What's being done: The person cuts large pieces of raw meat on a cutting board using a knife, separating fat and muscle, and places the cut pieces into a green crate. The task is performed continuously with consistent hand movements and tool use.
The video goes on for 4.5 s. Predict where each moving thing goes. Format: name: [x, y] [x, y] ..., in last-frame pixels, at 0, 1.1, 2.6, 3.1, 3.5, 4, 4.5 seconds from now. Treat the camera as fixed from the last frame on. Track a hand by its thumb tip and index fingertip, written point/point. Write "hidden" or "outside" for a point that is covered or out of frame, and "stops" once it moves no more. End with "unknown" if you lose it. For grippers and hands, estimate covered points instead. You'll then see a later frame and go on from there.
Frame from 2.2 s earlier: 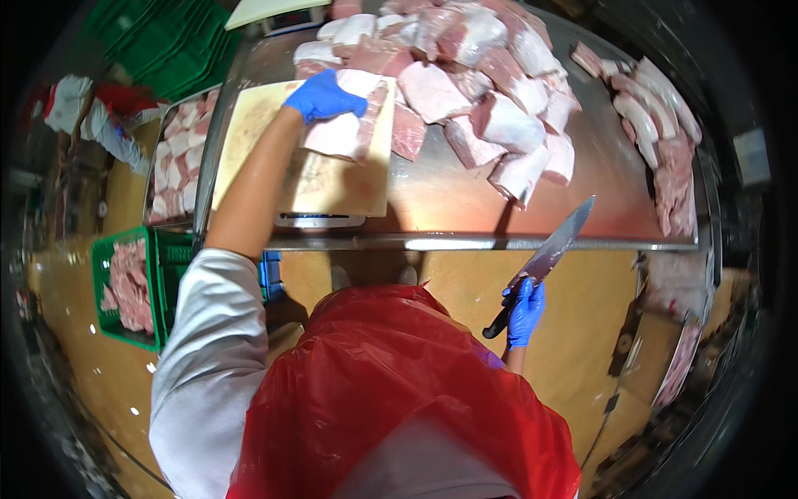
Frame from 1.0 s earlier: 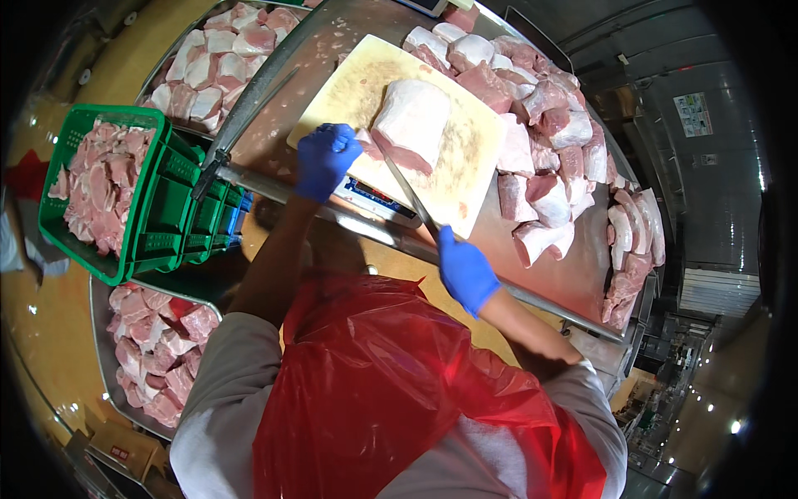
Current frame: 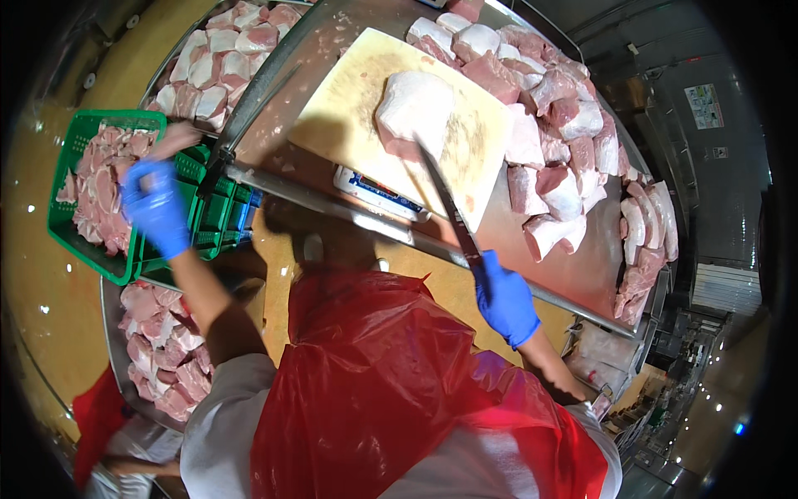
large knife with black handle: [451, 210] [413, 113] [395, 136] [435, 121] [387, 87] [442, 175] [364, 79]
pork block with white fat cap: [414, 112] [414, 112] [414, 112] [414, 112] [414, 112] [396, 104] [405, 100]
thin pork trimming: hidden [368, 102] [378, 144] [97, 200] hidden hidden hidden
left hand: [165, 166]/[153, 165] [385, 130]/[372, 126] [372, 153]/[366, 154] [110, 197]/[105, 201] [197, 146]/[195, 132] [375, 111]/[364, 111] [360, 110]/[353, 109]
right hand: [479, 271]/[482, 262] [435, 164]/[445, 158] [433, 165]/[437, 154] [446, 183]/[454, 175] [398, 132]/[407, 127] [459, 236]/[470, 232] [378, 125]/[387, 117]

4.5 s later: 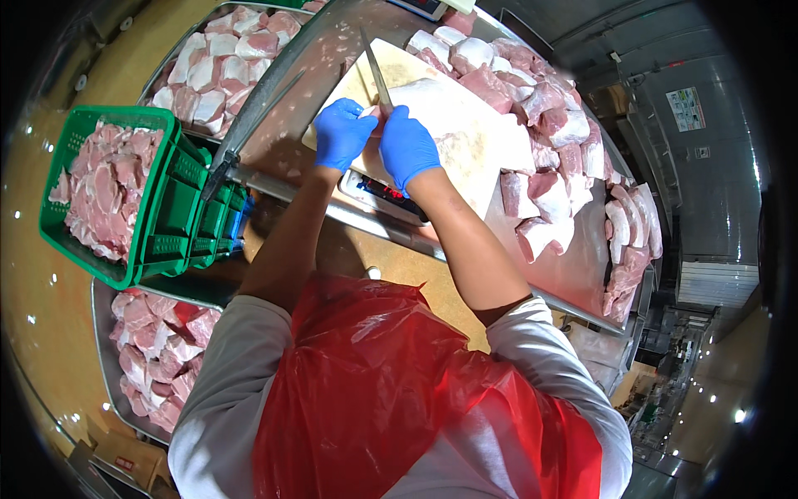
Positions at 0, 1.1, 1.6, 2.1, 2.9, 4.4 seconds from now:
large knife with black handle: [380, 87] [523, 166] [483, 201] [396, 97] [415, 107] [483, 172]
pork block with white fat cap: [418, 110] [425, 125] [419, 118] [419, 118] [419, 118] [430, 130]
left hand: [371, 117]/[365, 116] [422, 131]/[441, 84] [392, 143]/[400, 125] [394, 148]/[390, 142] [398, 143]/[389, 138] [408, 142]/[411, 107]
right hand: [392, 131]/[400, 124] [506, 210]/[515, 198] [481, 244]/[485, 244] [420, 145]/[427, 143] [434, 156]/[442, 150] [483, 217]/[486, 217]

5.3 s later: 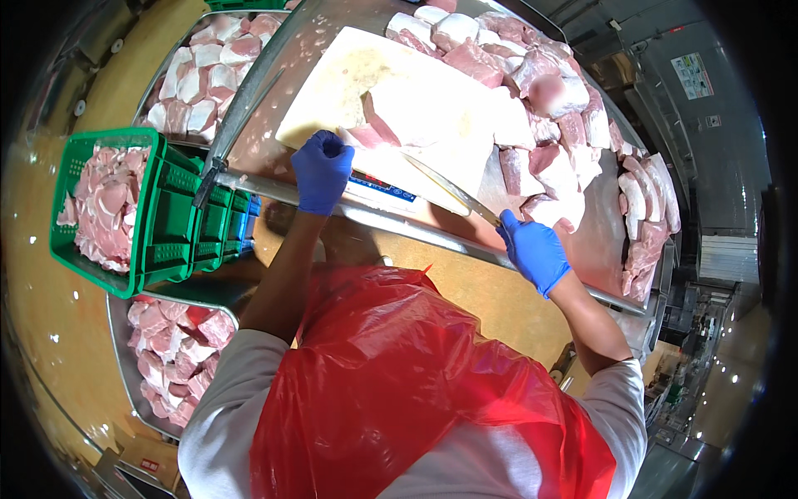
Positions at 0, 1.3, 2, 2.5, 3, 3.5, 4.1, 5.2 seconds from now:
large knife with black handle: [461, 196] [462, 85] [396, 86] [470, 187] [380, 91] [489, 198] outside [526, 334]
pork block with white fat cap: [403, 115] [403, 113] [402, 112] [402, 112] [402, 112] [402, 112] [201, 54] hidden
pink pork slice: hidden hidden hidden [382, 123] [384, 117] [123, 187] hidden hidden
left hand: [350, 145]/[342, 137] [388, 101]/[389, 85] [313, 141]/[317, 130] [365, 127]/[357, 111] [383, 119]/[364, 111] [115, 201]/[116, 198] [125, 212]/[121, 206] [549, 105]/[554, 69]
right hand: [495, 228]/[505, 223] [450, 103]/[441, 107] [403, 135]/[415, 135] [485, 238]/[493, 231] [402, 136]/[414, 135] [482, 234]/[482, 231] outside [510, 344]/[503, 341]

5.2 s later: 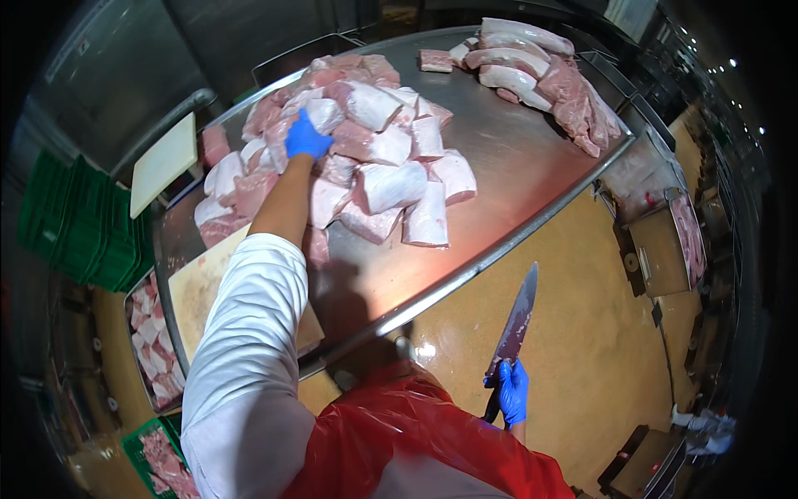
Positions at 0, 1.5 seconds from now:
large knife with black handle: [512, 334] [210, 276]
pink pork chunk with fat edge: [319, 117] [231, 331]
left hand: [328, 141]/[299, 112] [244, 359]/[230, 353]
right hand: [503, 360]/[497, 360] [223, 293]/[228, 294]

